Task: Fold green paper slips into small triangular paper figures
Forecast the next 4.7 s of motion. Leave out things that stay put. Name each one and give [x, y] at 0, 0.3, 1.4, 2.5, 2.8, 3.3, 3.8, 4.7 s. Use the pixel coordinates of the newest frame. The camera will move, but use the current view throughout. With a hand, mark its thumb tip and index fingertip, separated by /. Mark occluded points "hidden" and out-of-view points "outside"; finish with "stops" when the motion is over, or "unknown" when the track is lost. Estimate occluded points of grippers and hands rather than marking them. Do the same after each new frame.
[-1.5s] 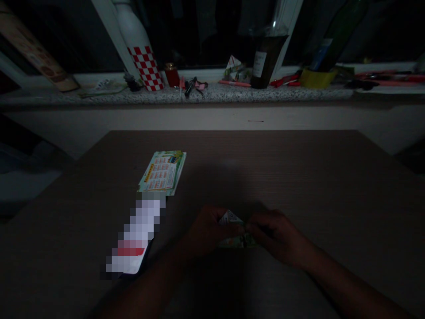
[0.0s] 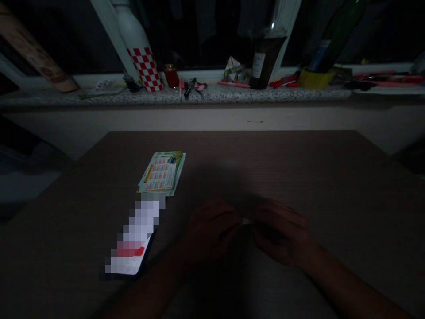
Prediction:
folded green paper slip: [244, 222] [247, 227] [251, 236] [240, 213] [239, 214] [238, 212] [236, 212] [237, 209]
left hand: [239, 226]/[243, 225] [244, 230]/[247, 234] [245, 238]/[248, 243] [231, 229]/[232, 217] [229, 227]/[231, 215] [230, 225]/[232, 219] [229, 217]/[228, 212] [233, 220]/[234, 220]
right hand: [256, 230]/[250, 222] [251, 234]/[248, 233] [264, 233]/[266, 239] [255, 215]/[252, 211] [252, 226]/[247, 220] [253, 225]/[243, 224] [253, 225]/[244, 225] [250, 220]/[239, 220]

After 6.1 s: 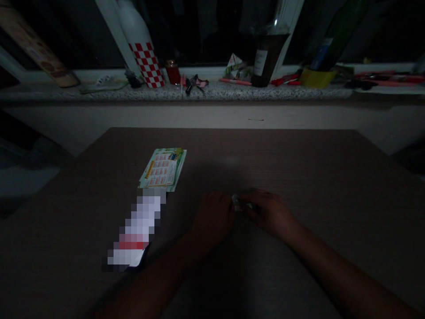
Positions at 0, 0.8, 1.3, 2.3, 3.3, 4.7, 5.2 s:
folded green paper slip: [238, 204] [237, 203] [237, 204] [239, 204] [244, 194] [241, 206] [244, 203]
left hand: [233, 205]/[231, 207] [233, 206]/[231, 207] [234, 206]/[232, 206] [233, 207]/[231, 206] [238, 207]/[239, 206] [227, 197]/[225, 203] [222, 194]/[222, 196]
right hand: [245, 206]/[236, 201] [242, 208]/[237, 206] [243, 208]/[239, 205] [252, 209]/[241, 197] [249, 201]/[253, 194] [242, 218]/[242, 205] [246, 215]/[247, 200]

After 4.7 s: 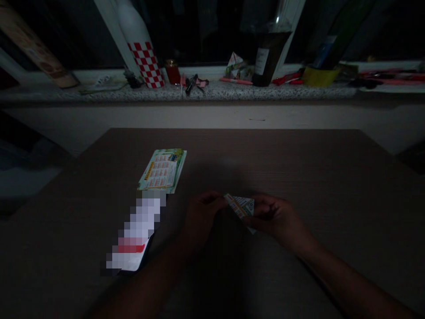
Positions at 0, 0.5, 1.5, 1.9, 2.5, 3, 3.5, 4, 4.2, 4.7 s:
folded green paper slip: [242, 209] [245, 206] [242, 209] [244, 203] [248, 213] [256, 203] [257, 201] [254, 206] [249, 214] [246, 215]
left hand: [228, 200]/[225, 206] [223, 197]/[223, 199] [225, 199]/[227, 206] [237, 206]/[238, 210] [244, 215]/[243, 218] [246, 228]/[247, 227] [248, 217]/[249, 224] [246, 217]/[248, 215] [241, 210]/[241, 208] [240, 214]/[240, 214]
right hand: [244, 221]/[243, 208] [247, 219]/[248, 203] [246, 220]/[248, 206] [246, 213]/[244, 202] [243, 215]/[242, 216] [252, 203]/[248, 199] [253, 201]/[250, 200] [249, 207]/[249, 211] [246, 215]/[245, 219] [252, 219]/[247, 215]

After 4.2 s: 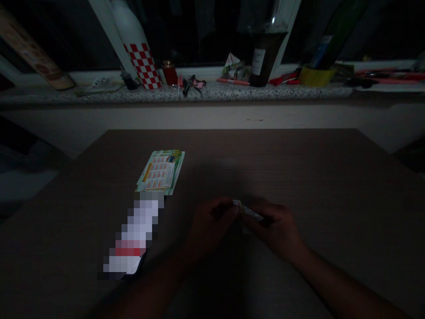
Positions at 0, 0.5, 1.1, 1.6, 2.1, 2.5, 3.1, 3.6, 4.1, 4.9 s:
folded green paper slip: [246, 214] [244, 215] [247, 201] [248, 197] [238, 198] [238, 199] [236, 199] [238, 198] [234, 195] [244, 207]
left hand: [238, 210]/[239, 209] [238, 215]/[238, 215] [231, 211]/[230, 210] [239, 216]/[238, 210] [240, 221]/[240, 228] [243, 222]/[245, 225] [241, 219]/[241, 230] [242, 219]/[241, 230] [240, 214]/[238, 225] [247, 229]/[246, 237]
right hand: [243, 216]/[243, 220] [250, 220]/[245, 216] [249, 216]/[244, 204] [250, 210]/[252, 208] [247, 215]/[249, 211] [244, 219]/[247, 222] [243, 219]/[244, 222] [245, 220]/[246, 220] [243, 223]/[244, 219] [247, 210]/[246, 212]

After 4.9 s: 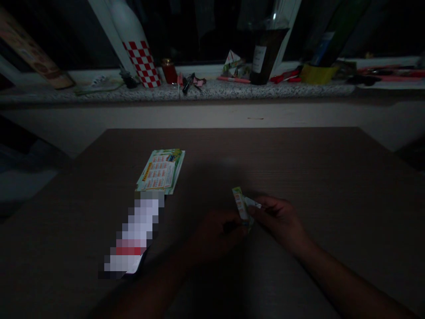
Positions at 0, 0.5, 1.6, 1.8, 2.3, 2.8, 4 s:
folded green paper slip: [245, 206] [242, 220] [243, 224] [245, 229] [242, 244] [238, 248] [242, 247]
left hand: [248, 229]/[246, 236] [237, 208]/[234, 212] [240, 213]/[237, 213] [243, 217]/[241, 218] [246, 222]/[245, 225] [248, 227]/[243, 231] [245, 229]/[245, 235]
right hand: [248, 210]/[247, 211] [243, 221]/[242, 223] [244, 218]/[244, 221] [244, 217]/[245, 219] [248, 220]/[246, 222] [247, 226]/[246, 229] [248, 233]/[251, 232]

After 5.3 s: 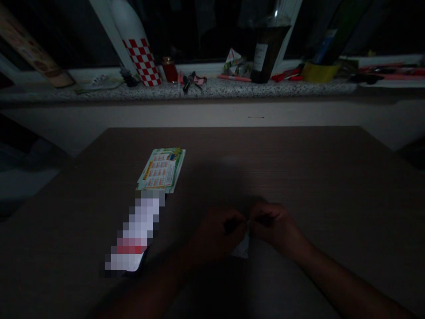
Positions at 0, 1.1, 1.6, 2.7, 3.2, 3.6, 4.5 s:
folded green paper slip: [242, 244] [242, 239] [244, 235] [245, 209] [240, 199] stops
left hand: [245, 228]/[246, 234] [244, 221]/[245, 228] [244, 221]/[243, 230] [233, 207]/[233, 210] [227, 201]/[227, 197] [230, 205]/[229, 197] [231, 208]/[230, 200]
right hand: [248, 227]/[251, 227] [247, 218]/[247, 221] [247, 223]/[251, 220] [258, 204]/[260, 206] [253, 205]/[253, 202] [252, 207]/[251, 203] [251, 208]/[250, 201]

